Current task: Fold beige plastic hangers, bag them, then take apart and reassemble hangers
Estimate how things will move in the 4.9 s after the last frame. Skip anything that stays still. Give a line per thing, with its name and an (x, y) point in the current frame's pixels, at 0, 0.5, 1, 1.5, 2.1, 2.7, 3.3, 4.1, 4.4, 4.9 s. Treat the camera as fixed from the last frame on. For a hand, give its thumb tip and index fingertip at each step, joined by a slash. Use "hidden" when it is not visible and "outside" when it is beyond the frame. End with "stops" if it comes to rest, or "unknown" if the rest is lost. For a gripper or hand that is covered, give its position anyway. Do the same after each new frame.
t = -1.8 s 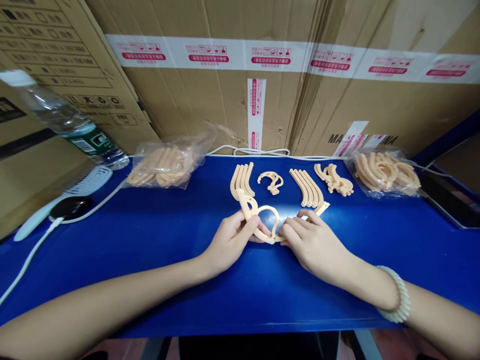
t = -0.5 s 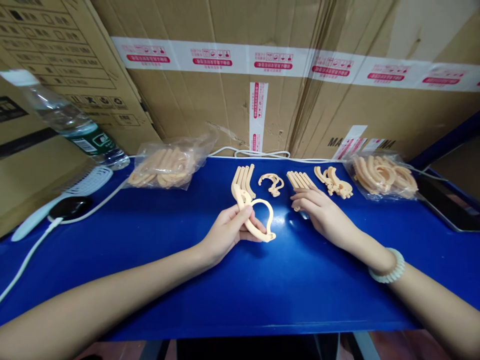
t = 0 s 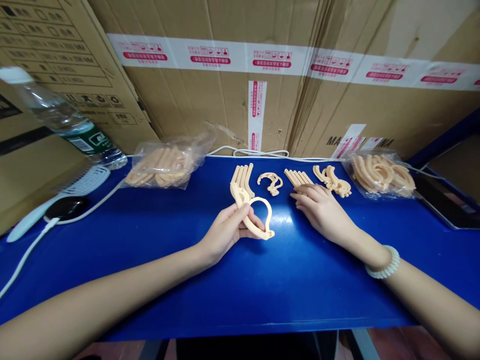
beige plastic hanger hook: (268, 206) (280, 233) (285, 241) (263, 240) (254, 251) (253, 259) (253, 265) (275, 230) (272, 221) (273, 214)
beige plastic hanger arm: (248, 221) (253, 211) (264, 212) (267, 211) (263, 227) (266, 232) (263, 231) (252, 232) (248, 226) (250, 223)
small beige plastic hanger clip: (245, 196) (261, 196) (281, 198) (295, 213) (303, 253) (289, 237) (278, 238) (333, 170) (333, 179) (328, 175)
left hand: (257, 203)/(255, 218) (263, 218)/(266, 210) (265, 221)/(271, 216) (257, 216)/(266, 208) (261, 229)/(262, 230) (268, 231)/(255, 238) (265, 231)/(255, 238) (263, 214)/(261, 212) (257, 210)/(254, 206) (258, 210)/(253, 205)
right hand: (299, 204)/(289, 197) (287, 236)/(269, 220) (293, 233)/(277, 210) (292, 213)/(287, 212) (280, 230)/(278, 243) (281, 237)/(288, 254) (287, 244)/(278, 241) (340, 177)/(331, 177) (340, 181)/(329, 182) (292, 228)/(280, 217)

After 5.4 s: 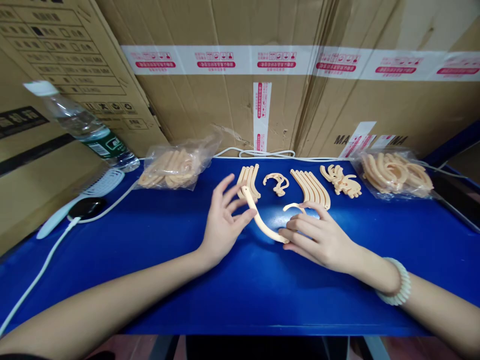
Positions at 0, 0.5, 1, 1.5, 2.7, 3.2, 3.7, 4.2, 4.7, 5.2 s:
beige plastic hanger hook: (299, 208) (302, 222) (301, 219) (301, 239) (274, 179) stops
beige plastic hanger arm: (260, 222) (252, 218) (237, 222) (237, 219) (235, 191) stops
left hand: (258, 209)/(239, 180) (275, 243)/(276, 242) (275, 244)/(271, 242) (275, 247)/(269, 251) (227, 200)/(238, 200) (239, 208)/(246, 199) (255, 226)/(260, 196) stops
right hand: (285, 243)/(280, 235) (283, 247)/(282, 246) (282, 251)/(281, 247) (285, 254)/(286, 246) (276, 185)/(269, 183) (301, 213)/(299, 185) (294, 204)/(293, 180) (334, 192)/(326, 177) (338, 192)/(330, 178) (340, 189)/(334, 177)

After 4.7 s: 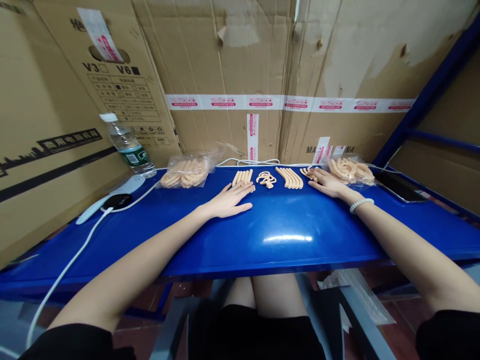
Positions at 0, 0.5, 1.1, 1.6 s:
right hand: (309, 182)/(304, 175) (309, 179)/(306, 173) (313, 174)/(310, 174) (316, 170)/(314, 172)

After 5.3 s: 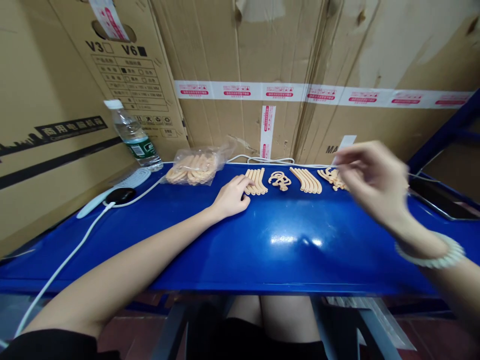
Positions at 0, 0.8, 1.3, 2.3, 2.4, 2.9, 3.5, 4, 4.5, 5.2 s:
beige plastic hanger hook: (278, 178) (275, 177) (277, 178) (294, 184) (294, 184) (298, 183) (316, 177) (298, 185) (299, 189) (302, 188)
beige plastic hanger arm: (247, 180) (247, 180) (247, 180) (243, 179) (242, 179) (272, 177) (265, 189) (258, 203) (259, 208) (258, 202)
left hand: (244, 196)/(254, 187) (246, 194)/(252, 189) (246, 194)/(252, 189) (240, 191)/(246, 191) (242, 191)/(246, 193) (272, 198)/(279, 200) (288, 203)/(280, 197) (283, 210)/(274, 212) (285, 214)/(275, 215) (287, 212)/(277, 208)
right hand: (337, 167)/(330, 158) (276, 183)/(277, 186) (279, 173)/(278, 177) (311, 177)/(310, 183) (310, 179)/(309, 184) (306, 182)/(304, 189) (298, 192)/(297, 193) (291, 203)/(289, 206) (287, 207)/(290, 209) (286, 206)/(291, 208)

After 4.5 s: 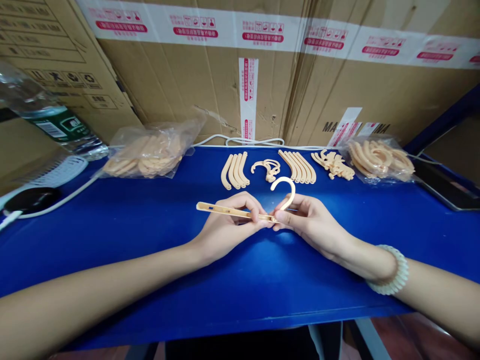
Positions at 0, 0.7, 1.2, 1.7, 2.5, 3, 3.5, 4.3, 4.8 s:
beige plastic hanger hook: (290, 186) (294, 186) (279, 186) (274, 184) (263, 192) (247, 210) (249, 197) (263, 193) (266, 190)
beige plastic hanger arm: (234, 212) (232, 202) (238, 197) (235, 194) (233, 193) (230, 198) (236, 187) (238, 190) (238, 194)
beige plastic hanger arm: (290, 165) (290, 165) (290, 165) (290, 162) (292, 162) (302, 182) (302, 183) (301, 187) (304, 192)
left hand: (270, 220)/(256, 223) (272, 219)/(259, 212) (274, 218)/(258, 203) (273, 214)/(255, 203) (269, 215)/(255, 204) (269, 219)/(256, 202) (271, 218)/(258, 202) (271, 221)/(254, 204) (271, 222)/(252, 207)
right hand: (272, 215)/(277, 212) (270, 215)/(278, 213) (269, 213)/(273, 216) (294, 178)/(287, 180) (316, 170)/(319, 159) (278, 211)/(281, 200) (278, 214)/(277, 205) (277, 221)/(279, 209) (275, 222)/(276, 211)

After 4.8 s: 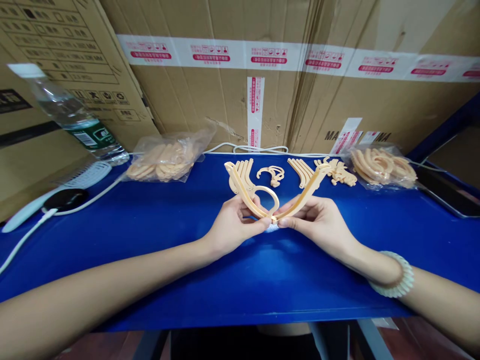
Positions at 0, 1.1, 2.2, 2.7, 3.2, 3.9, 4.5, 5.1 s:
beige plastic hanger hook: (271, 193) (282, 176) (277, 177) stops
beige plastic hanger arm: (245, 197) (251, 190) (257, 196) stops
left hand: (276, 223)/(258, 209) (242, 187)/(237, 181) (244, 195)/(247, 194) (238, 185)/(244, 180) (230, 176)/(233, 176) (231, 189)/(236, 187) (219, 184)/(229, 184) (222, 185)/(230, 189)
right hand: (279, 222)/(280, 213) (320, 202)/(316, 197) (322, 191)/(318, 194) (323, 193)/(319, 193) (334, 196)/(327, 193) (325, 191)/(330, 195) (337, 195)/(340, 201) (337, 194)/(339, 201)

